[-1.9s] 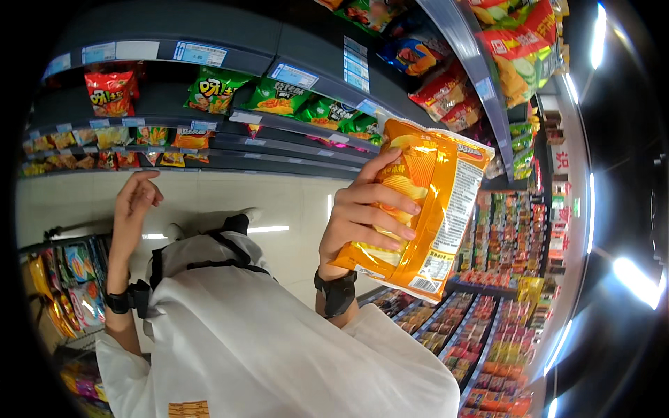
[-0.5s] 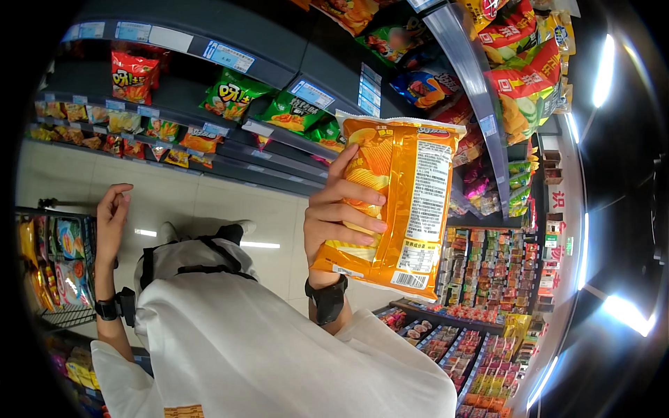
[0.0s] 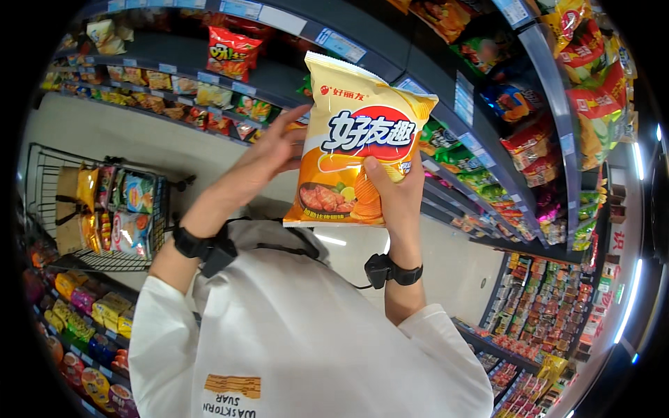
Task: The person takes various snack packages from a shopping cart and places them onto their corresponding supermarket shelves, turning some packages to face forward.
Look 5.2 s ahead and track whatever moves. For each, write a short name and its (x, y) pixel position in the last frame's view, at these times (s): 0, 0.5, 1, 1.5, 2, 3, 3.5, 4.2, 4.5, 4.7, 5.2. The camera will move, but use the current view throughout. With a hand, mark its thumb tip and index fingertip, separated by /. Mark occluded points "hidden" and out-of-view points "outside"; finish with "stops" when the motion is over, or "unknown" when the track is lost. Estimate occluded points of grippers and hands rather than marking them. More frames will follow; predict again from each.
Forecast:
orange Orion chip bag: (358, 146) (234, 122) (189, 123) (178, 130) (351, 138) (446, 41) (432, 28) (440, 31) (452, 34) stops
left hand: (290, 142)/(305, 114) (251, 124)/(304, 120) (214, 113)/(252, 93) (200, 110)/(237, 84) (342, 139)/(330, 107) (437, 29)/(435, 7) (428, 14)/(430, 13) (419, 9)/(419, 7) (415, 44)/(405, 51) (324, 82)/(324, 74) (178, 250)/(176, 252)
right hand: (367, 158)/(387, 134) (406, 184)/(390, 140) (384, 184)/(374, 149) (384, 188)/(372, 156) (391, 189)/(403, 160) (460, 54)/(473, 47) (450, 38)/(454, 35) (449, 53)/(455, 42) (439, 85)/(452, 60) (389, 104)/(389, 69) (247, 186)/(237, 170)

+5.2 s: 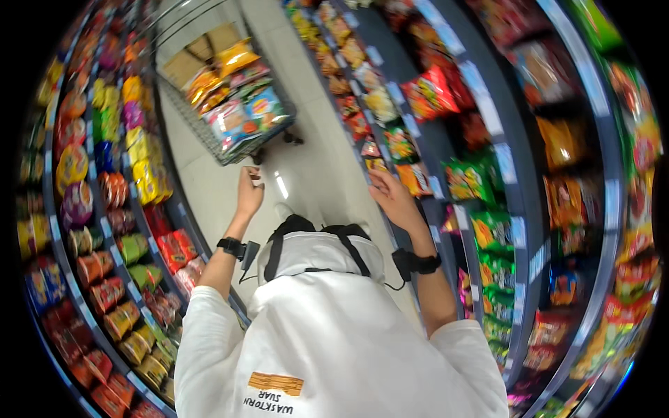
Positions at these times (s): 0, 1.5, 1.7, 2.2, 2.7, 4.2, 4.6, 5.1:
yellow potato chip bag: (236, 55) (236, 55) (236, 55) (252, 33) (253, 54) (242, 156) (386, 331) (425, 312)
wire shopping cart: (222, 84) (233, 68) (238, 65) (240, 61) (248, 49) stops
left hand: (261, 174)/(257, 174) (240, 154)/(221, 160) (234, 154)/(229, 156) (239, 148)/(234, 151) (230, 110)/(243, 122) (303, 132)/(362, 125) (374, 272)/(417, 289) (400, 301)/(412, 262)
right hand: (369, 189)/(370, 172) (306, 125)/(300, 112) (276, 87)/(280, 88) (280, 48)/(278, 52) (271, 64)/(270, 70) (332, 282)/(332, 276) (370, 328)/(381, 319) (401, 347)/(436, 320)

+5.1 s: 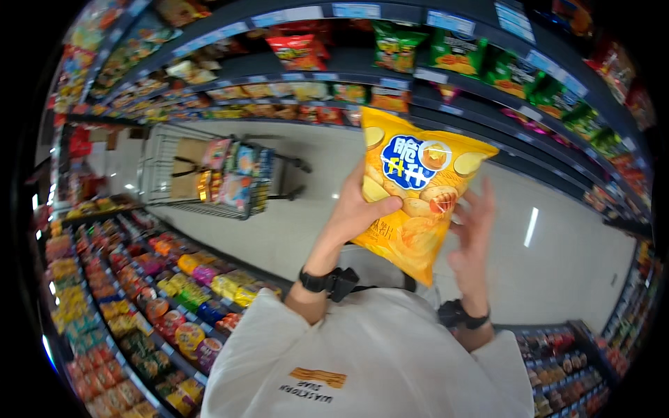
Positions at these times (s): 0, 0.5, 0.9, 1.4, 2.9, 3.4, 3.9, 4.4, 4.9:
yellow potato chip bag: (416, 190) (413, 146) (369, 116) (386, 132) outside outside outside outside outside
left hand: (402, 203)/(391, 160) (341, 197)/(356, 130) (88, 224)/(90, 233) (123, 231)/(155, 236) outside outside outside outside outside
right hand: (445, 246)/(480, 182) (468, 132)/(410, 108) (431, 105)/(384, 83) (480, 121)/(401, 81) outside outside outside outside outside

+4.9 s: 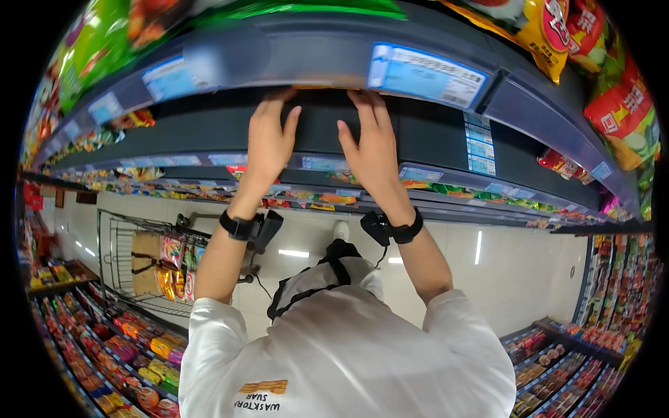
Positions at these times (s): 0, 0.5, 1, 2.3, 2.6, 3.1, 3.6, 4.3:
orange Orion chip bag: (167, 282) (167, 282) (167, 282) (165, 287) (183, 284) (242, 286) (332, 285) (451, 342)
left hand: (295, 106)/(291, 97) (221, 288)/(217, 284) (227, 320)/(225, 317) (198, 319)/(206, 314) (181, 305)/(196, 294) (235, 296)/(236, 287) (328, 297)/(312, 271) (318, 271)/(334, 263)
right hand: (344, 124)/(355, 96) (235, 256)/(225, 240) (225, 278)/(219, 270) (168, 280)/(169, 279) (178, 296)/(180, 293) (252, 315)/(265, 288) (336, 300)/(354, 272) (447, 332)/(430, 299)

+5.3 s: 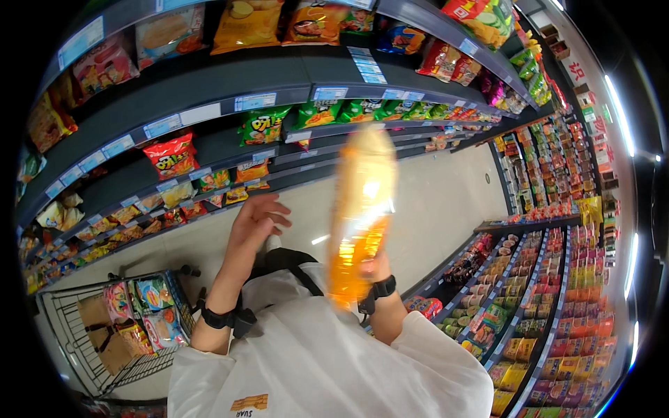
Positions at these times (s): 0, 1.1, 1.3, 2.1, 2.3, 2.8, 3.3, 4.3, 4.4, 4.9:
orange Orion chip bag: (363, 214) (228, 192) (232, 189) (246, 179) (310, 167) (357, 59) (333, 44) (332, 45) (327, 34) (327, 34)
left hand: (273, 219)/(280, 200) (232, 187)/(272, 175) unknown
right hand: (368, 214)/(348, 192) (338, 207)/(327, 181) (338, 208)/(327, 181) (349, 195)/(337, 171) (370, 173)/(357, 144) (369, 79)/(379, 54) (344, 49)/(351, 32) (346, 52)/(351, 45) (352, 49)/(362, 36) (295, 118)/(296, 103)

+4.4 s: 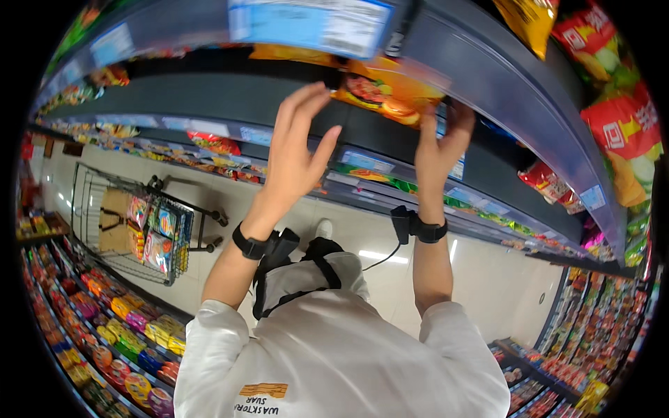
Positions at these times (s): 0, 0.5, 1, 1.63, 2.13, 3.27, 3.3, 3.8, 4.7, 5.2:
white and blue shrimp flakes bag: (158, 253) (158, 253) (158, 253) (158, 253) (157, 253) (118, 259) (116, 260) (128, 264) (251, 290) (350, 372)
wire shopping cart: (131, 225) (131, 225) (131, 225) (140, 234) (146, 234) (116, 229) stops
left hand: (332, 124)/(321, 96) (200, 269)/(201, 271) (190, 300)/(180, 289) (177, 273)/(168, 272) (176, 260)/(171, 270) (130, 271)/(129, 269) (129, 272)/(128, 269) (131, 268)/(132, 255) (159, 258)/(180, 245) (204, 258)/(219, 252)
right hand: (428, 108)/(454, 93) (302, 175)/(308, 158) (179, 224)/(172, 212) (179, 245)/(177, 240) (183, 244)/(184, 240) (122, 237)/(130, 235) (119, 241)/(127, 236) (134, 257)/(140, 241) (273, 283)/(255, 257) (365, 329)/(361, 299)

